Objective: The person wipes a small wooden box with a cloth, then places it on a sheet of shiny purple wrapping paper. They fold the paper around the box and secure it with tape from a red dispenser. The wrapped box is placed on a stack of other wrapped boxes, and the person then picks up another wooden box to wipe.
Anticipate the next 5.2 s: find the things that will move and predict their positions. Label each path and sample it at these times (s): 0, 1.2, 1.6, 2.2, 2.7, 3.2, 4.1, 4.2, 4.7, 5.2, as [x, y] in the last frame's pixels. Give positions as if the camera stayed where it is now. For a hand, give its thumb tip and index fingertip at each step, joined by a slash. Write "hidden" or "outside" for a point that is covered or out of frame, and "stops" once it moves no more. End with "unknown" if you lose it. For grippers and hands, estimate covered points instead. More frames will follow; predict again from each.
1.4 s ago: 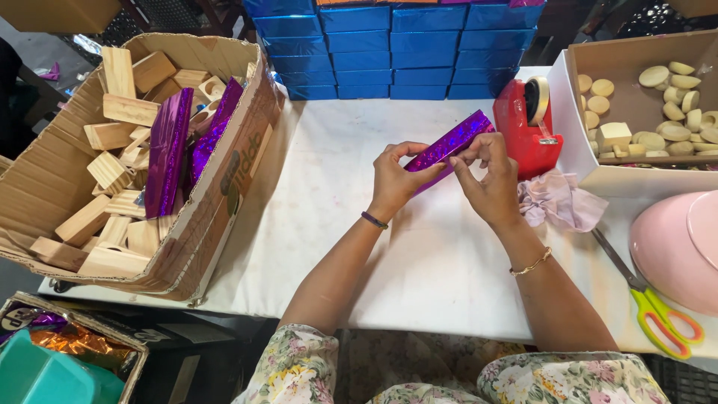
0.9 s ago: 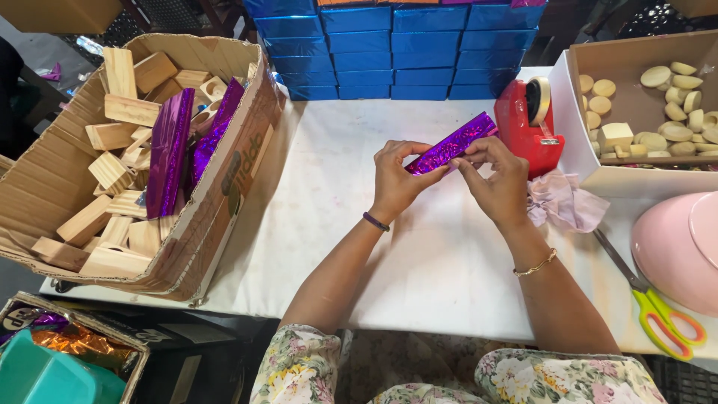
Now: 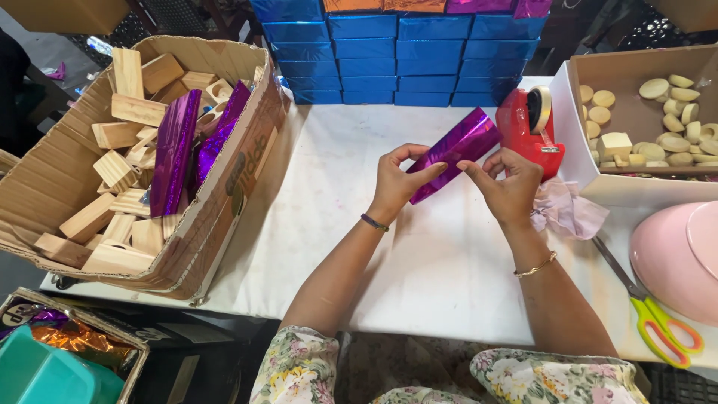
small box wrapped in shiny purple paper: [453, 154] [439, 160] [442, 158] [437, 166] [436, 169] [436, 169] [439, 178] stops
left hand: [442, 166]/[434, 155] [424, 159]/[421, 152] [427, 168]/[434, 152] [426, 161]/[427, 158] [427, 167]/[428, 143] [424, 159]/[431, 149] [424, 160]/[428, 153] [425, 159]/[428, 153] [423, 168]/[443, 155] [429, 165]/[446, 158]
right hand: [459, 164]/[483, 171] [438, 178]/[465, 153] [439, 177]/[467, 151] [438, 182]/[449, 155] [439, 184]/[449, 156] [439, 185]/[454, 168] [442, 186]/[449, 159] [443, 186]/[450, 159] [444, 191]/[447, 170] [447, 186]/[452, 161]

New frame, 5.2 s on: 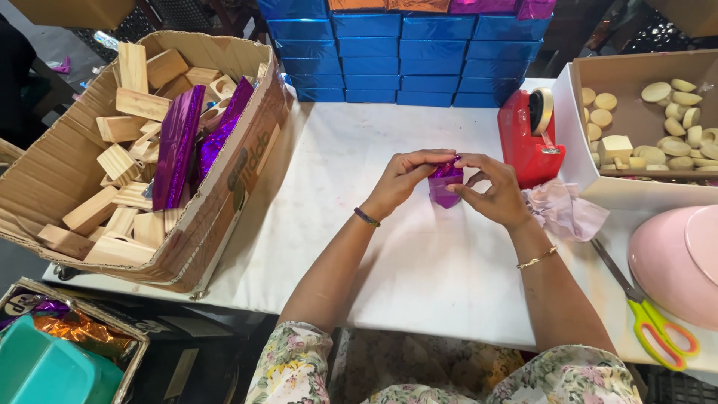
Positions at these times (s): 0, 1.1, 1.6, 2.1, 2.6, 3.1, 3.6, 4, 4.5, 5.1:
small box wrapped in shiny purple paper: [445, 182] [449, 170] [448, 168] [445, 156] [434, 137] [444, 138] [433, 135] [424, 134] [418, 130] [425, 132]
left hand: [433, 166]/[450, 159] [437, 169]/[438, 137] [441, 165]/[452, 151] [439, 169]/[441, 145] [446, 172]/[444, 139] [456, 185]/[463, 154] [449, 176]/[448, 143] [440, 165]/[432, 133] [440, 164]/[430, 130] [446, 169]/[439, 135]
right hand: [451, 187]/[457, 162] [455, 183]/[458, 163] [461, 179]/[460, 167] [463, 173]/[463, 161] [554, 141]/[556, 145] [555, 143]/[558, 144] [558, 151]/[579, 134] [548, 155]/[555, 150] [455, 170]/[475, 146] [458, 164]/[487, 154]

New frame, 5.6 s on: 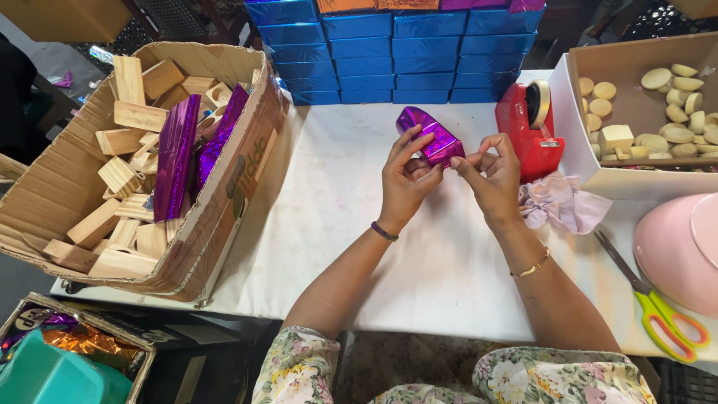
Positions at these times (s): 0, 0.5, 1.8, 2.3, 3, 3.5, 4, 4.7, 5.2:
small box wrapped in shiny purple paper: [431, 137] [454, 156] [451, 140] [439, 160] [430, 168] [431, 167] [431, 172] stops
left hand: [441, 167]/[432, 134] [444, 172]/[447, 140] [431, 167]/[427, 146] [417, 166]/[422, 134] [422, 163]/[411, 162] [424, 164]/[427, 155] [430, 169]/[427, 163] [425, 172]/[430, 167] [427, 179]/[436, 168]
right hand: [454, 159]/[481, 150] [463, 173]/[483, 170] [463, 157]/[516, 104] [445, 172]/[466, 148] [437, 183]/[445, 161] [441, 179]/[440, 160] [440, 175]/[440, 165] [445, 173]/[440, 167] [441, 179]/[441, 156]

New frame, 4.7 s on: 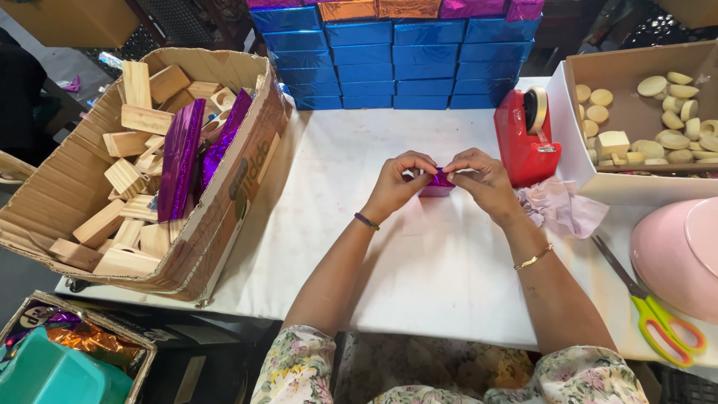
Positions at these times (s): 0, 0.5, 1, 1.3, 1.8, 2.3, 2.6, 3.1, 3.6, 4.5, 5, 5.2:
small box wrapped in shiny purple paper: [438, 181] [438, 177] [437, 177] [438, 179] [440, 167] [468, 179] [475, 187] [460, 178] [453, 168] [434, 156] [431, 151] [416, 139]
left hand: [430, 177]/[435, 172] [431, 183]/[440, 173] [434, 182]/[435, 149] [436, 184]/[443, 162] [438, 185]/[453, 170] [459, 205]/[481, 198] [466, 214]/[489, 210] [450, 198]/[473, 192] [442, 190]/[462, 180] [433, 178]/[449, 168] [430, 171]/[438, 155] [411, 160]/[419, 146]
right hand: [449, 178]/[445, 172] [446, 184]/[445, 161] [447, 180]/[440, 169] [453, 176]/[448, 169] [544, 142]/[541, 138] [552, 142]/[556, 144] [555, 142]/[557, 142] [558, 142]/[560, 142] [554, 163]/[577, 138] [458, 172]/[479, 153] [463, 173]/[479, 156] [474, 165]/[490, 152]

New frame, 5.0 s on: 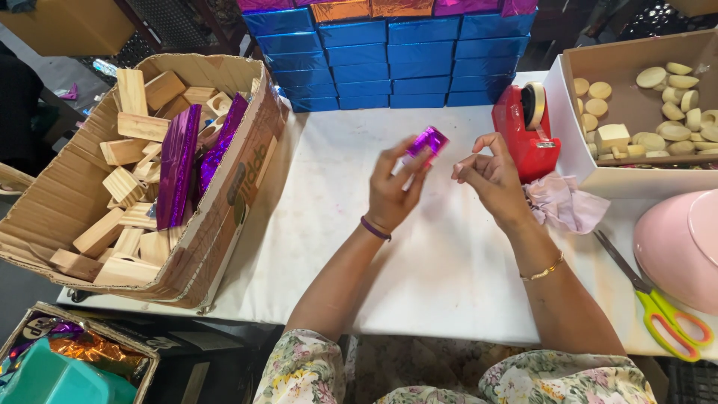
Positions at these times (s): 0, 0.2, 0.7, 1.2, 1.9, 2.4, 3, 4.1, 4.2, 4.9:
small box wrapped in shiny purple paper: [425, 146] [411, 135] [426, 147] [432, 151] [445, 158] [444, 163] [453, 166] [445, 190] [447, 187] outside
left hand: [426, 167]/[433, 150] [406, 156]/[413, 141] [427, 174]/[444, 161] [431, 174]/[446, 162] [442, 179]/[446, 159] [437, 170]/[435, 148] [407, 177]/[410, 132] [426, 202]/[415, 150] [416, 188]/[404, 147] [408, 169]/[388, 127]
right hand: [459, 167]/[474, 150] [469, 159]/[485, 146] [458, 166]/[478, 153] [455, 167]/[472, 156] [457, 166]/[474, 163] [451, 169]/[471, 169] [447, 196]/[454, 156] [457, 216]/[461, 180] [458, 212]/[463, 178] outside

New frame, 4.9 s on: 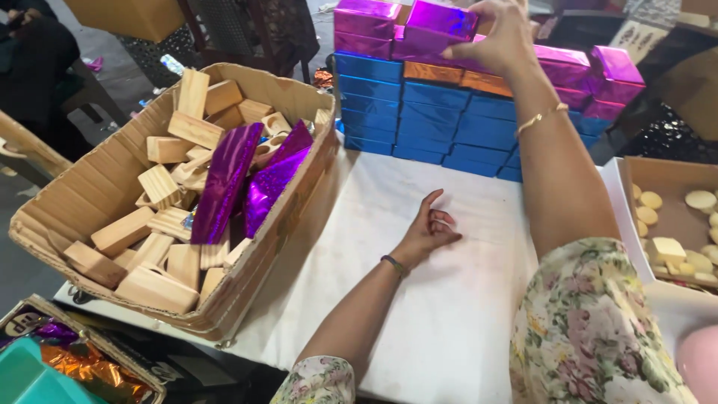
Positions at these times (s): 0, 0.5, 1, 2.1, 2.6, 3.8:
small box wrapped in shiny purple paper: [441, 26] [433, 16] [408, 31] hidden hidden hidden
left hand: [458, 238]/[444, 192] [460, 240]/[444, 189] [442, 229]/[442, 200] [200, 154]/[205, 149] [203, 196]/[181, 179] [449, 232]/[439, 191]
right hand: [449, 56]/[471, 16] [443, 27]/[462, 6] [436, 186]/[437, 148] [491, 269]/[495, 258] [497, 269]/[503, 259] [544, 268]/[556, 258]

